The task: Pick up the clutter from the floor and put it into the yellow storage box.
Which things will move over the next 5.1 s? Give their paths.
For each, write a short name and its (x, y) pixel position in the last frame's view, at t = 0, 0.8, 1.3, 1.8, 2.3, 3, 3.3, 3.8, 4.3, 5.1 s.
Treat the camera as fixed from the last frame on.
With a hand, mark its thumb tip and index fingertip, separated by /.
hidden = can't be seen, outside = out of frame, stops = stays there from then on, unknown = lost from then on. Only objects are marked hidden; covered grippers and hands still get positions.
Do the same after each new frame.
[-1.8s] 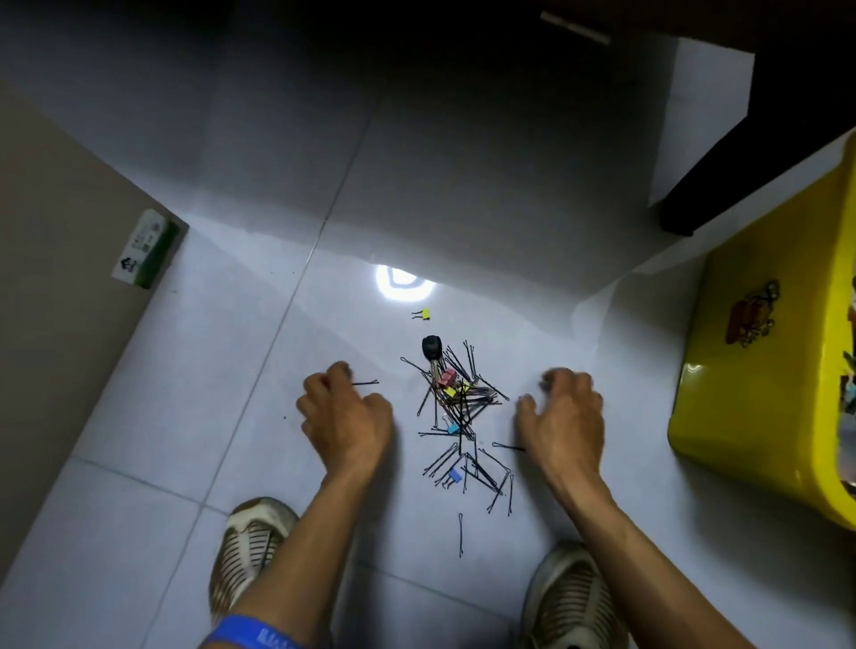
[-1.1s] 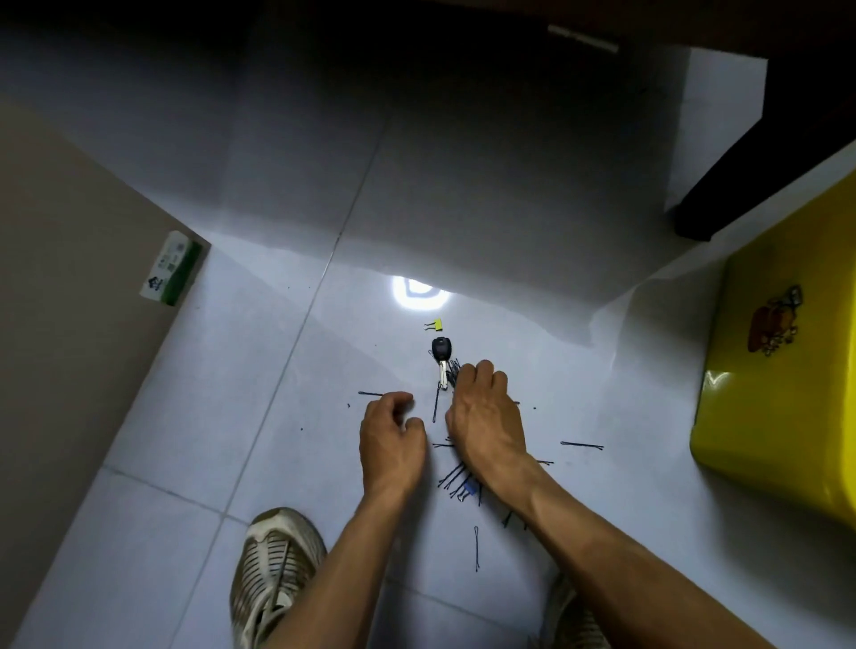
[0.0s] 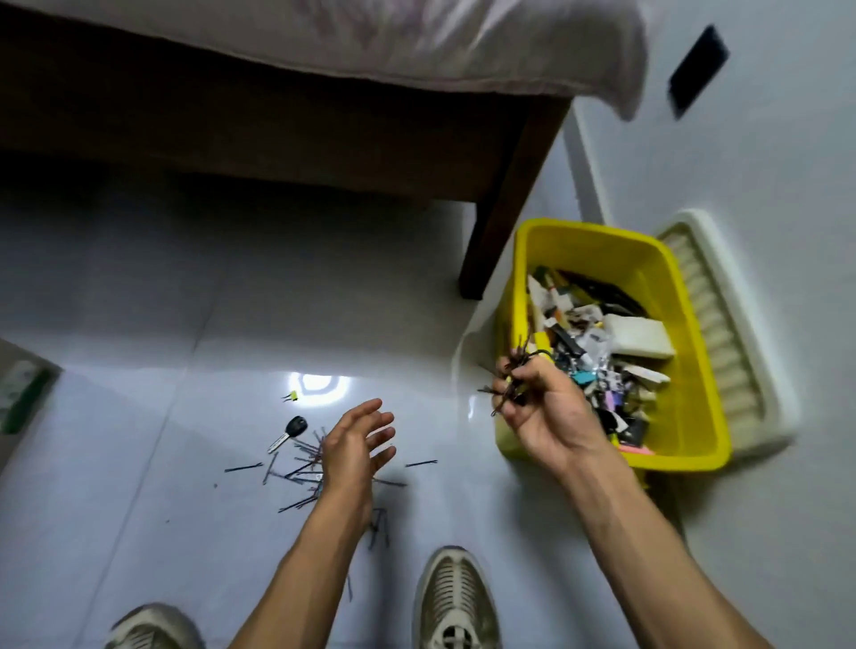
black-headed key: (292, 430) (292, 430) (292, 430) (307, 470) (292, 469) stops
small yellow binder clip: (292, 396) (292, 396) (287, 392) (303, 459) stops
bunch of hairpins with teal clip: (308, 468) (308, 468) (308, 468) (319, 492) (316, 492) (316, 492) (316, 492) (330, 486) (336, 483) (317, 491)
left hand: (379, 418)/(386, 405) (320, 524)/(301, 511) (262, 477)/(252, 457) (316, 529)/(303, 487) (327, 528)/(304, 505) (297, 551)/(290, 550) (308, 546)/(299, 512) (331, 508)/(303, 492) (342, 508)/(317, 490) (310, 507)/(308, 493)
right hand: (517, 374)/(521, 361) (405, 479)/(408, 473) (309, 412)/(295, 388) (355, 475)/(343, 462) (355, 514)/(344, 512) (344, 560)/(359, 546) (345, 554)/(337, 551) (385, 501)/(386, 482) (350, 510)/(367, 454) (357, 489)/(349, 491)

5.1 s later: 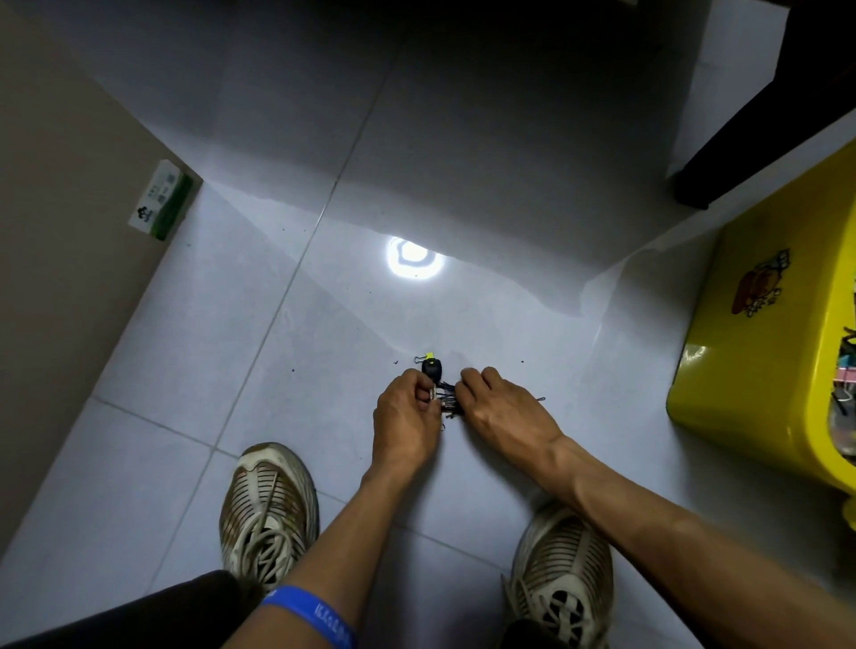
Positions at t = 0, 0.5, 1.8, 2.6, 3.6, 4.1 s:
black-headed key: (432, 371) (432, 371) (432, 371) (437, 383) (453, 380) (453, 380)
bunch of hairpins with teal clip: (451, 399) (447, 403) outside hidden hidden hidden
bunch of black hairpins: hidden hidden (456, 425) (456, 425) (473, 411) (466, 396)
left hand: (432, 405)/(433, 391) (428, 394)/(431, 388) (581, 404)/(595, 393) (430, 389)/(430, 381) (445, 447)/(456, 426) (427, 426)/(437, 412)
right hand: (487, 404)/(475, 402) (484, 415)/(474, 412) outside (481, 406)/(483, 401) (454, 439)/(480, 392) (491, 420)/(482, 414)

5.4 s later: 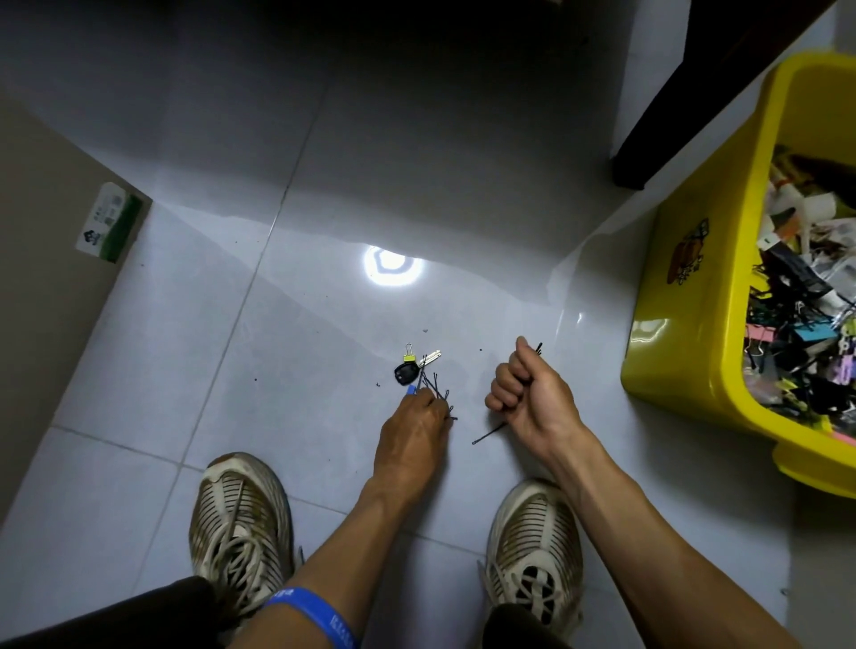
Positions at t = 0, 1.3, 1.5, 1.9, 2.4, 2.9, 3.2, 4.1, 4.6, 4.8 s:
black-headed key: (412, 369) (430, 399) (434, 399) (515, 387) hidden hidden hidden hidden hidden hidden
bunch of black hairpins: (530, 368) (445, 414) (440, 416) (499, 398) outside hidden hidden hidden hidden hidden
few black hairpins: (433, 388) hidden hidden (436, 379) (828, 294) hidden hidden hidden hidden hidden
left hand: (448, 415)/(442, 415) (407, 403)/(412, 401) (414, 397)/(412, 401) (440, 391)/(436, 397) outside/(829, 279) (413, 358)/(414, 344) (406, 356)/(407, 360) (711, 268)/(709, 251) (459, 408)/(462, 408) (463, 398)/(462, 398)
right hand: (510, 341)/(526, 375) (468, 424)/(464, 419) (457, 425)/(461, 413) (498, 390)/(512, 410) outside/(855, 294) (482, 387)/(479, 378) (455, 405)/(458, 412) (829, 296)/(834, 291) (545, 385)/(545, 374) (547, 383)/(545, 371)

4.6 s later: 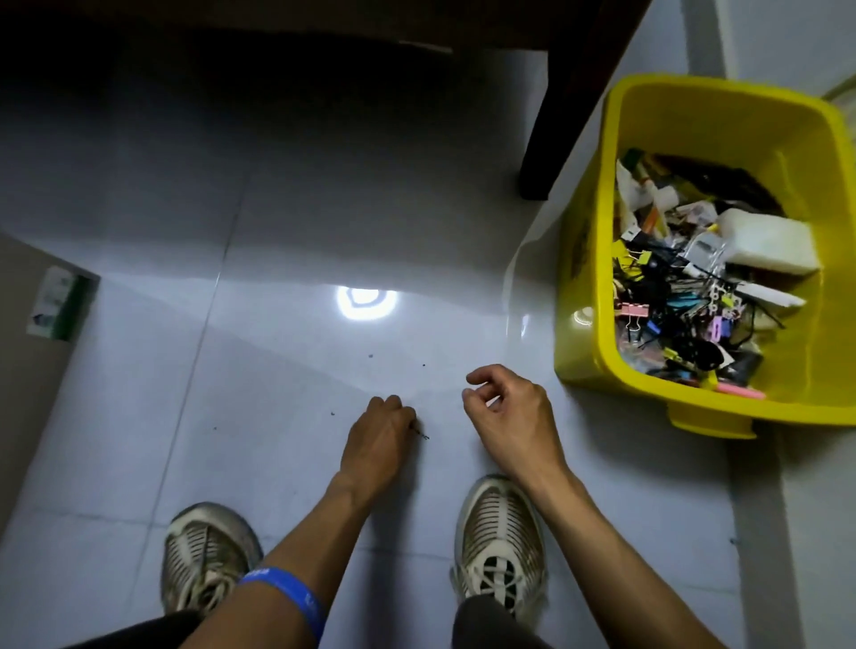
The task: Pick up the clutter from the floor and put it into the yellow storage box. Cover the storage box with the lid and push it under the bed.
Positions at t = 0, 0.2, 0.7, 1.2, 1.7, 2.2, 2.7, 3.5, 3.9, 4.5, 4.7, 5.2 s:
yellow storage box: (716, 254) (716, 254) (716, 254) (631, 288) (384, 289) (277, 318) (277, 318) (277, 318) (277, 318) (277, 318) (305, 340) (325, 189)
white lid with yellow handle: (844, 104) (844, 104) (844, 104) outside (577, 148) (335, 261) (349, 295) (354, 282) (342, 276) (336, 279) (340, 280) (354, 125)
left hand: (410, 423)/(413, 422) (412, 413)/(412, 413) (613, 285)/(639, 256) (580, 419)/(581, 364) (492, 455)/(461, 400) (59, 322)/(57, 336) (201, 304)/(203, 243) (157, 251)/(154, 250) (280, 308)/(275, 255) (222, 323)/(196, 284) (152, 350)/(155, 349) (193, 171)/(198, 173)
right hand: (468, 386)/(468, 376) (469, 384)/(468, 374) (715, 308)/(728, 272) outside (835, 262)/outside outside (317, 325)/(334, 264) (399, 260)/(412, 208) (430, 269)/(446, 203) (508, 340)/(523, 337) (500, 360)/(499, 362) (497, 159)/(501, 178)

